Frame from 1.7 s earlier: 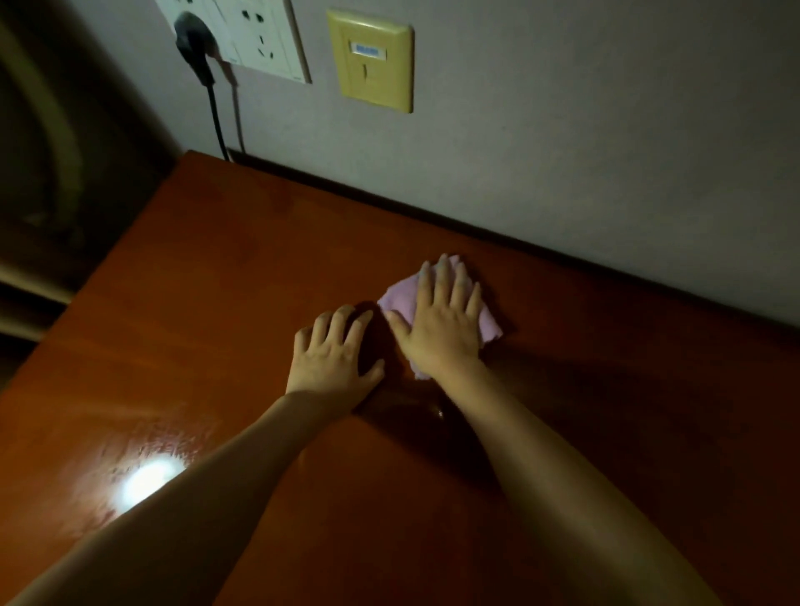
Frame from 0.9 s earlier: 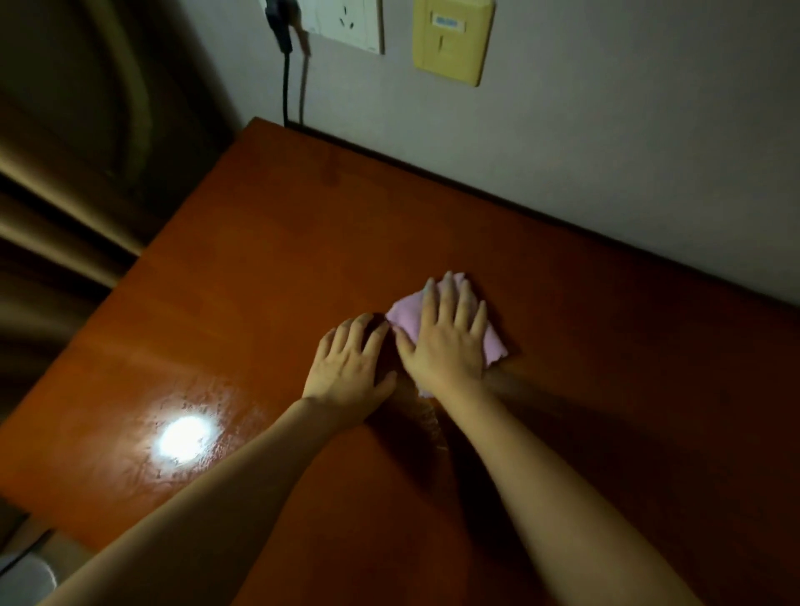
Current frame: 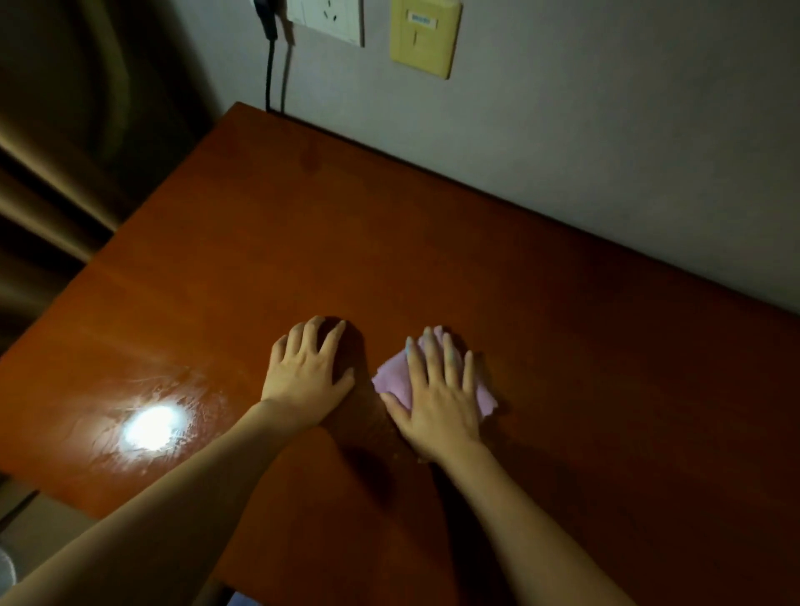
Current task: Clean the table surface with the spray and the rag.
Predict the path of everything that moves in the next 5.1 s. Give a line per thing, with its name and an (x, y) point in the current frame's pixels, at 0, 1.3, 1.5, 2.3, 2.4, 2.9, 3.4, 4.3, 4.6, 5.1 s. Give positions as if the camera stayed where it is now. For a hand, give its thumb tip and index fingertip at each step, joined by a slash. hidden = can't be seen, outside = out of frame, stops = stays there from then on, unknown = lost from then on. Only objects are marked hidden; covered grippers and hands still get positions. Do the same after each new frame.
pink cleaning rag: (434, 390) (400, 424) (416, 491) (413, 534) (423, 521) (337, 555) (420, 513) (432, 514) (517, 456) (478, 442)
left hand: (356, 361)/(340, 311) (325, 454)/(317, 392) (319, 470)/(312, 405) (270, 515)/(271, 445) (266, 519)/(267, 450) (252, 525)/(249, 458) (304, 545)/(309, 477) (354, 471)/(357, 409) (367, 440)/(364, 380) (388, 395)/(383, 340)
right hand: (388, 388)/(418, 348) (349, 409)/(388, 365) (362, 490)/(389, 438) (355, 519)/(390, 458) (369, 495)/(411, 440) (277, 550)/(316, 484) (370, 477)/(414, 432) (379, 509)/(399, 465) (471, 419)/(503, 385) (431, 433)/(445, 396)

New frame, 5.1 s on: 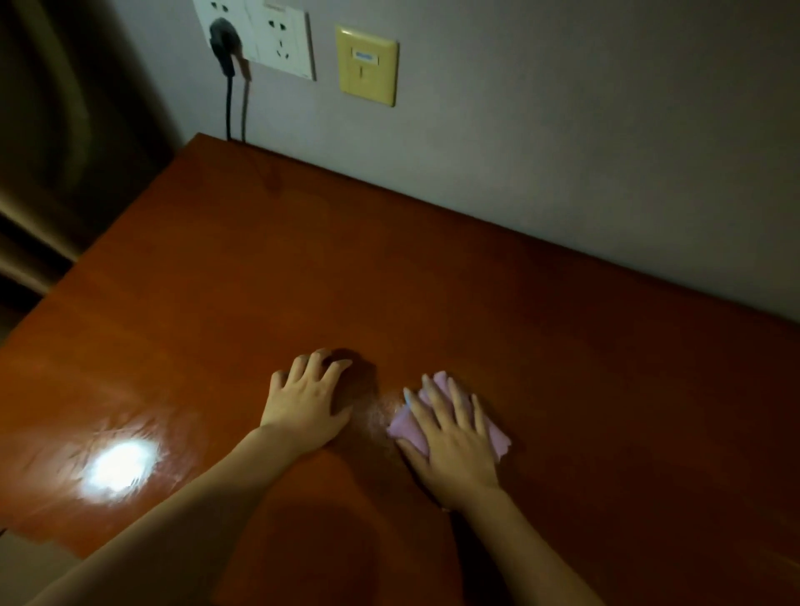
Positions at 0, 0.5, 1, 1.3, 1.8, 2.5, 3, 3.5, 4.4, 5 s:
pink cleaning rag: (448, 436) (436, 339) (497, 327) (443, 309) (492, 283) (486, 260) (480, 271) (507, 254) (486, 298) (512, 329)
left hand: (358, 397)/(350, 346) (377, 364)/(366, 319) (395, 340)/(380, 295) (398, 333)/(385, 290) (415, 313)/(401, 271) (422, 296)/(405, 256) (437, 291)/(421, 252) (467, 293)/(458, 253) (440, 333)/(433, 289) (440, 353)/(433, 306)
right hand: (401, 430)/(414, 396) (392, 325)/(413, 293) (455, 313)/(472, 287) (401, 303)/(417, 275) (457, 265)/(478, 244) (452, 252)/(460, 231) (444, 267)/(455, 236) (474, 232)/(502, 214) (451, 284)/(474, 259) (475, 307)/(512, 284)

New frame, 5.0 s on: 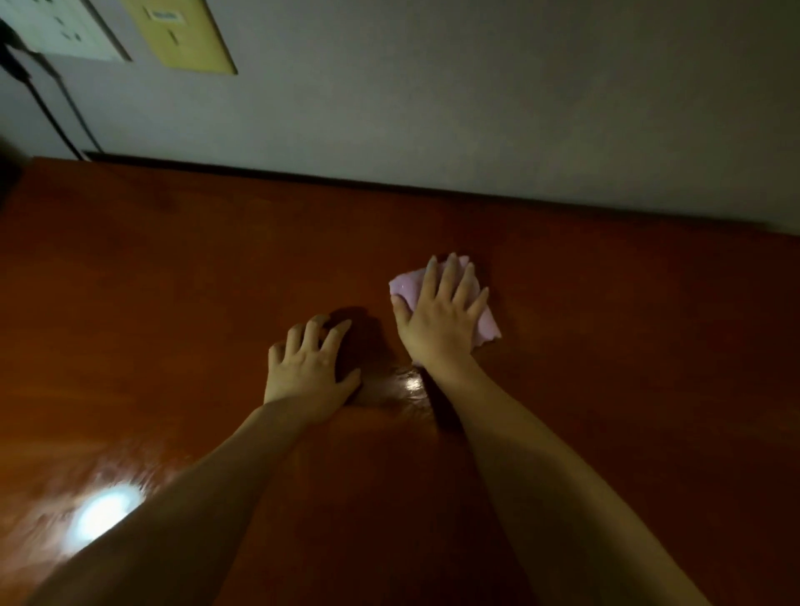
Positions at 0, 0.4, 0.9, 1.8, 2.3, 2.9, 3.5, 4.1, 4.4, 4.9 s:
pink cleaning rag: (444, 309) (436, 402) (407, 367) (400, 518) (434, 492) (486, 571) outside (457, 572) (537, 491) (490, 489)
left hand: (362, 359)/(346, 306) (357, 396)/(337, 340) (330, 459)/(313, 399) (313, 559)/(294, 486) (312, 594)/(290, 521) outside/(286, 541) outside/(345, 532) (384, 572)/(367, 496) (391, 538)/(371, 469) (402, 479)/(382, 413)
right hand: (397, 294)/(436, 257) (384, 417)/(403, 367) (353, 363)/(385, 311) (341, 527)/(364, 457) (381, 466)/(427, 423) (431, 543)/(469, 488) outside/(446, 566) (400, 586)/(413, 515) (483, 469)/(510, 420) (442, 511)/(442, 456)

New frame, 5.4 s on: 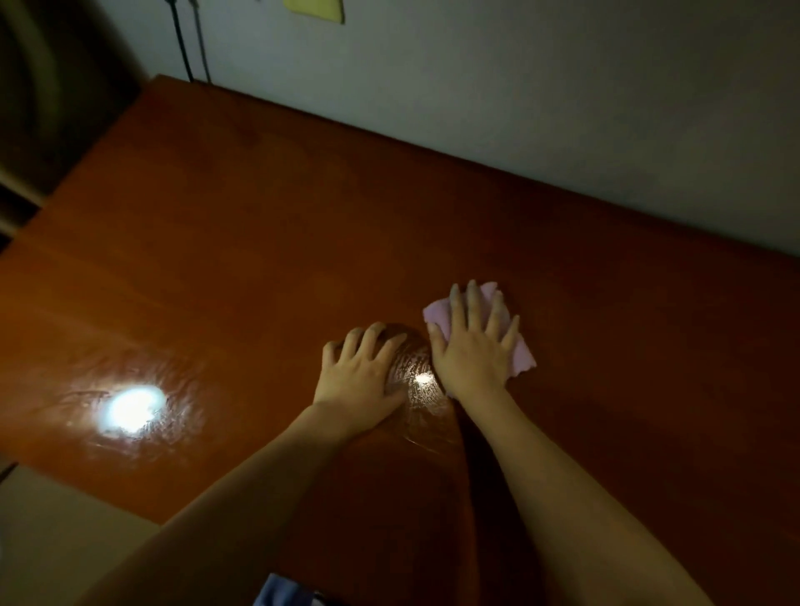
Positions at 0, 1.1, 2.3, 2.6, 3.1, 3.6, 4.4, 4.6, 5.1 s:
pink cleaning rag: (478, 337) (535, 333) (496, 208) (569, 257) (534, 238) (601, 253) (570, 296) (514, 329) (584, 368)
left hand: (410, 377)/(404, 321) (442, 312)/(424, 260) (470, 252)/(445, 202) (499, 246)/(475, 195) (507, 278)/(490, 225) (502, 292)/(482, 238) (468, 366)/(442, 303) (468, 373)/(440, 309) (455, 394)/(434, 331)
right hand: (431, 319)/(456, 283) (486, 328)/(499, 296) (456, 203)/(464, 171) (526, 248)/(538, 224) (496, 224)/(511, 192) (564, 232)/(605, 210) (532, 268)/(567, 247) (472, 311)/(498, 277) (543, 339)/(577, 310)

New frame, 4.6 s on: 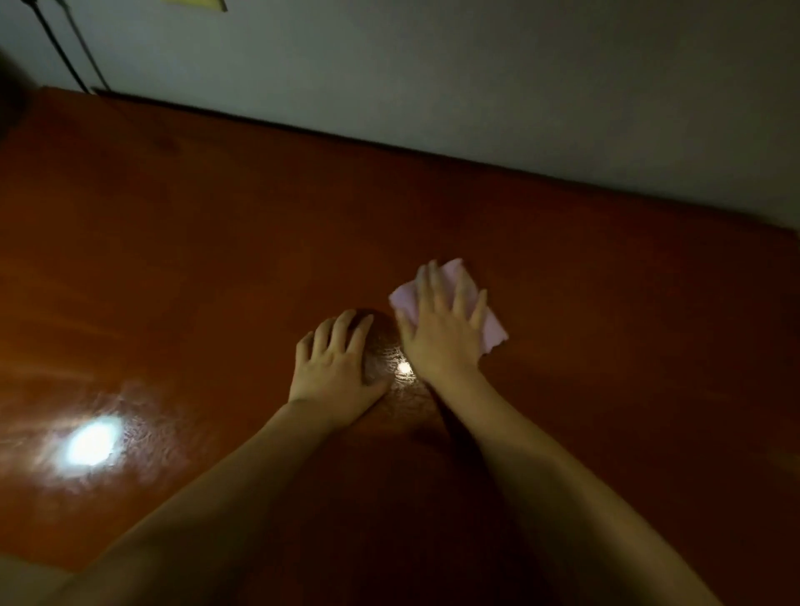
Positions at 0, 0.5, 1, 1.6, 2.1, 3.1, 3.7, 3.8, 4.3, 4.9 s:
pink cleaning rag: (448, 317) (520, 348) (437, 439) (431, 449) (481, 497) (449, 552) (540, 511) (517, 480) (554, 485) (511, 442)
left hand: (396, 371)/(369, 306) (389, 394)/(363, 330) (373, 456)/(344, 383) (359, 520)/(337, 434) (337, 563)/(323, 463) (333, 588)/(315, 497) (401, 544)/(383, 459) (406, 534)/(388, 451) (454, 458)/(436, 382) (453, 396)/(433, 334)
right hand: (401, 304)/(426, 265) (477, 324)/(510, 290) (387, 446)/(398, 394) (380, 433)/(409, 384) (432, 465)/(467, 422) (392, 525)/(425, 469) (489, 481)/(516, 434) (465, 451)/(496, 406) (502, 491)/(497, 442) (469, 451)/(468, 404)

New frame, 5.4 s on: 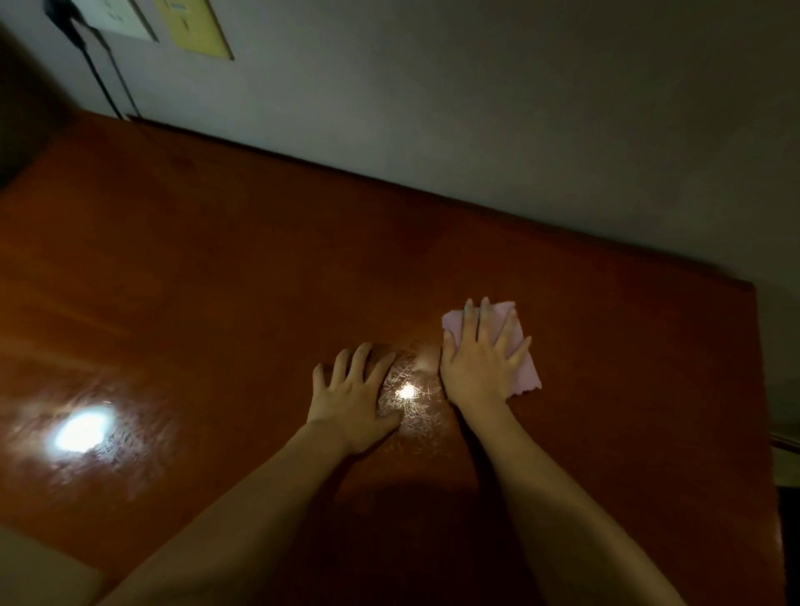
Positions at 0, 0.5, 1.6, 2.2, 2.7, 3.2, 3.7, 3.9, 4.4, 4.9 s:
pink cleaning rag: (490, 352) (508, 367) (514, 243) (571, 284) (530, 267) (577, 266) (573, 358) (589, 337) (529, 410) (542, 406)
left hand: (405, 405)/(392, 342) (433, 366)/(418, 307) (458, 310)/(439, 252) (487, 301)/(469, 244) (496, 300)/(482, 246) (496, 303)/(485, 247) (496, 358)/(476, 297) (489, 373)/(472, 310) (474, 403)/(458, 337) (435, 474)/(427, 390)
right hand: (447, 329)/(472, 296) (464, 363)/(471, 333) (478, 227)/(495, 201) (532, 272)/(561, 241) (494, 261)/(502, 229) (540, 247)/(567, 223) (526, 347)/(536, 313) (547, 315)/(570, 285) (488, 408)/(495, 375) (497, 382)/(514, 346)

